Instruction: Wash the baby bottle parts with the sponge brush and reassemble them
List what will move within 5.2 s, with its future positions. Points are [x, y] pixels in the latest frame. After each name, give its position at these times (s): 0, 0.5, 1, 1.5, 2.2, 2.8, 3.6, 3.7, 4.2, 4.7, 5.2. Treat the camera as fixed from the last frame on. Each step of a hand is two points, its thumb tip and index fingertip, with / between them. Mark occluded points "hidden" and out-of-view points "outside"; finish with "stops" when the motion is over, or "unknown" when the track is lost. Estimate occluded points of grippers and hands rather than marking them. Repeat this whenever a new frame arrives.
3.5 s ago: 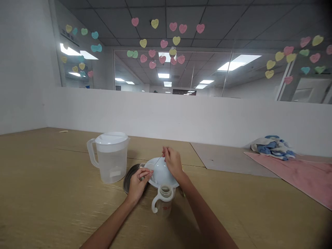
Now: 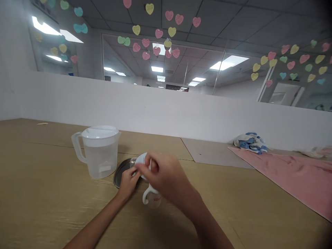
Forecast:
thin wire cleaning brush: hidden hidden [141, 159] [142, 159] [144, 159] [158, 156] [152, 167] [151, 168] [147, 170] stops
clear bottle straw with disc: hidden [143, 164] [145, 163] [145, 165] [147, 167] [151, 171] [144, 169] [148, 164] [152, 162] [154, 157] [156, 151]
left hand: [144, 170]/[145, 168] [143, 167]/[146, 165] [145, 167]/[148, 168] [145, 167]/[148, 164] [146, 169]/[150, 167] [146, 172]/[149, 170] [146, 171]/[145, 167] [146, 171]/[144, 165] [127, 167]/[127, 162] [133, 173]/[135, 172] [133, 172]/[134, 172]
right hand: [141, 164]/[147, 167] [142, 156]/[145, 166] [146, 151]/[147, 162] [150, 147]/[150, 159] [154, 143]/[154, 155] [163, 147]/[162, 153] [156, 168]/[156, 164] [148, 172]/[147, 169] [150, 165]/[150, 167] [155, 177]/[154, 178] [153, 150]/[155, 154]

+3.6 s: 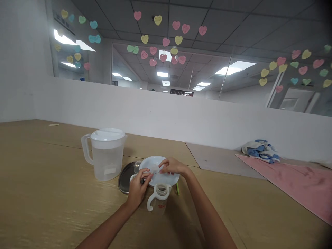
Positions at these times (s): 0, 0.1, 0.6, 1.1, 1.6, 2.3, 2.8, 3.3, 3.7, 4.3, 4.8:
clear bottle straw with disc: [149, 173] [153, 169] [157, 167] [160, 161] [162, 155] [163, 179] [163, 190] stops
white bottle collar ring: [132, 178] [132, 178] [132, 178] [137, 179] [138, 180] [138, 179] [139, 172] [142, 175] stops
left hand: [151, 175]/[150, 172] [151, 175]/[149, 169] [133, 170]/[133, 165] [137, 177]/[139, 176] [138, 176]/[139, 176] [137, 175]/[137, 175] [135, 175]/[136, 172] [135, 175]/[136, 175] [132, 177]/[133, 170] [144, 181]/[139, 175] [143, 181]/[139, 187]
right hand: [161, 173]/[160, 169] [153, 177]/[152, 174] [156, 169]/[155, 171] [159, 182]/[159, 183] [159, 154]/[161, 159] [169, 198]/[155, 182] [147, 178]/[148, 171] [141, 181]/[139, 177] [137, 179]/[137, 169] [139, 177]/[137, 173] [137, 178]/[136, 172]

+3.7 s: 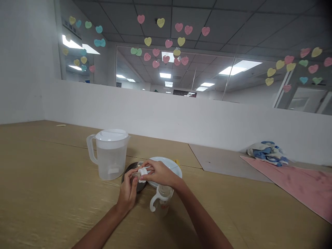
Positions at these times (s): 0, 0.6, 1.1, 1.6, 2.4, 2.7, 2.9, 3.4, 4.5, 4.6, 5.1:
white bottle collar ring: [143, 174] [145, 174] [144, 173] [145, 169] [145, 167] [145, 166] [141, 171] [135, 172] [140, 168] stops
clear silicone nipple: [138, 174] [140, 174] [139, 173] [140, 170] [142, 172] [142, 172] [143, 172] [145, 170] [145, 167] [145, 167] [147, 165]
left hand: [135, 177]/[136, 171] [146, 181]/[141, 175] [145, 181]/[141, 187] [140, 179]/[137, 175] [140, 175]/[141, 172] [143, 177]/[140, 168] [142, 178]/[137, 166] [141, 176]/[139, 174] [142, 175]/[139, 163] [141, 175]/[139, 163] [139, 176]/[141, 166]
right hand: [140, 179]/[140, 170] [141, 177]/[140, 173] [139, 178]/[138, 172] [142, 172]/[142, 165] [155, 173]/[150, 169] [142, 167]/[141, 161] [140, 170]/[135, 167] [144, 180]/[141, 166] [147, 173]/[144, 163] [147, 173]/[144, 164] [145, 173]/[146, 157]

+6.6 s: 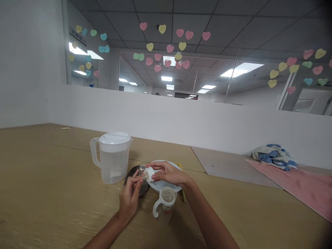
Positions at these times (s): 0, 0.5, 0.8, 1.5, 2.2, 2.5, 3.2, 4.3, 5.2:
white bottle collar ring: [150, 174] [149, 174] [150, 175] [151, 174] [162, 178] [165, 181] [165, 193] stops
clear silicone nipple: [144, 176] [143, 178] [144, 178] [146, 176] [157, 176] [165, 173] [167, 185] [167, 187] [166, 188]
left hand: [140, 182]/[142, 181] [145, 181]/[145, 175] [143, 182]/[146, 179] [146, 181]/[144, 175] [160, 208]/[161, 184] [158, 205]/[160, 188] [157, 205]/[156, 197] [159, 205]/[156, 206] [159, 205]/[156, 206]
right hand: [151, 179]/[145, 167] [146, 183]/[144, 170] [148, 185]/[144, 173] [148, 184]/[145, 170] [162, 180]/[158, 172] [165, 180]/[159, 175] [170, 191]/[160, 188] [170, 186]/[165, 189] [164, 183]/[163, 184]

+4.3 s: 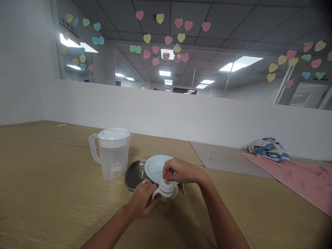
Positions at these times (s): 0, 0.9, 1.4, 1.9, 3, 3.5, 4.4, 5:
clear plastic bottle cap: [142, 167] [142, 167] [142, 167] [142, 167] [142, 167] [142, 167] [139, 177] [146, 181]
left hand: [160, 197]/[157, 198] [160, 197]/[157, 198] [163, 202]/[163, 177] [156, 192]/[155, 169] [139, 186]/[145, 167] [142, 185]/[144, 175] [141, 178]/[142, 171] [146, 184]/[144, 177]
right hand: [171, 179]/[166, 181] [164, 177]/[163, 177] [162, 184]/[161, 176] [159, 181]/[165, 179] [159, 181]/[162, 176] [160, 180]/[163, 176] [160, 180]/[162, 176] [145, 176]/[145, 167]

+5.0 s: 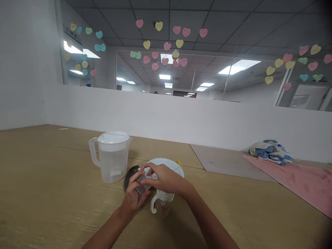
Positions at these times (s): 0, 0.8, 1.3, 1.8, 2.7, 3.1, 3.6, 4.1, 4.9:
white bottle collar ring: [164, 194] [164, 194] [164, 194] [164, 194] [164, 194] [164, 194] [163, 191] [163, 190] [169, 160]
clear silicone nipple: hidden [163, 182] [163, 182] [163, 182] [163, 182] [163, 182] [164, 184] [165, 183] [173, 154]
clear plastic bottle cap: [142, 184] [164, 180] [163, 183] [162, 183] [168, 163] hidden hidden hidden hidden
left hand: [145, 187]/[142, 180] [161, 203]/[163, 185] [164, 207]/[161, 184] [165, 210]/[162, 183] [164, 211]/[162, 185] [164, 211]/[162, 186] [164, 209]/[162, 187] [166, 210]/[164, 189] [161, 191]/[157, 171]
right hand: [143, 179]/[144, 170] [163, 191]/[158, 179] [164, 196]/[158, 180] [163, 199]/[158, 182] [164, 174]/[165, 162] [160, 177]/[165, 174] [156, 181]/[164, 183] [166, 195]/[158, 181] [177, 154]/[171, 151]

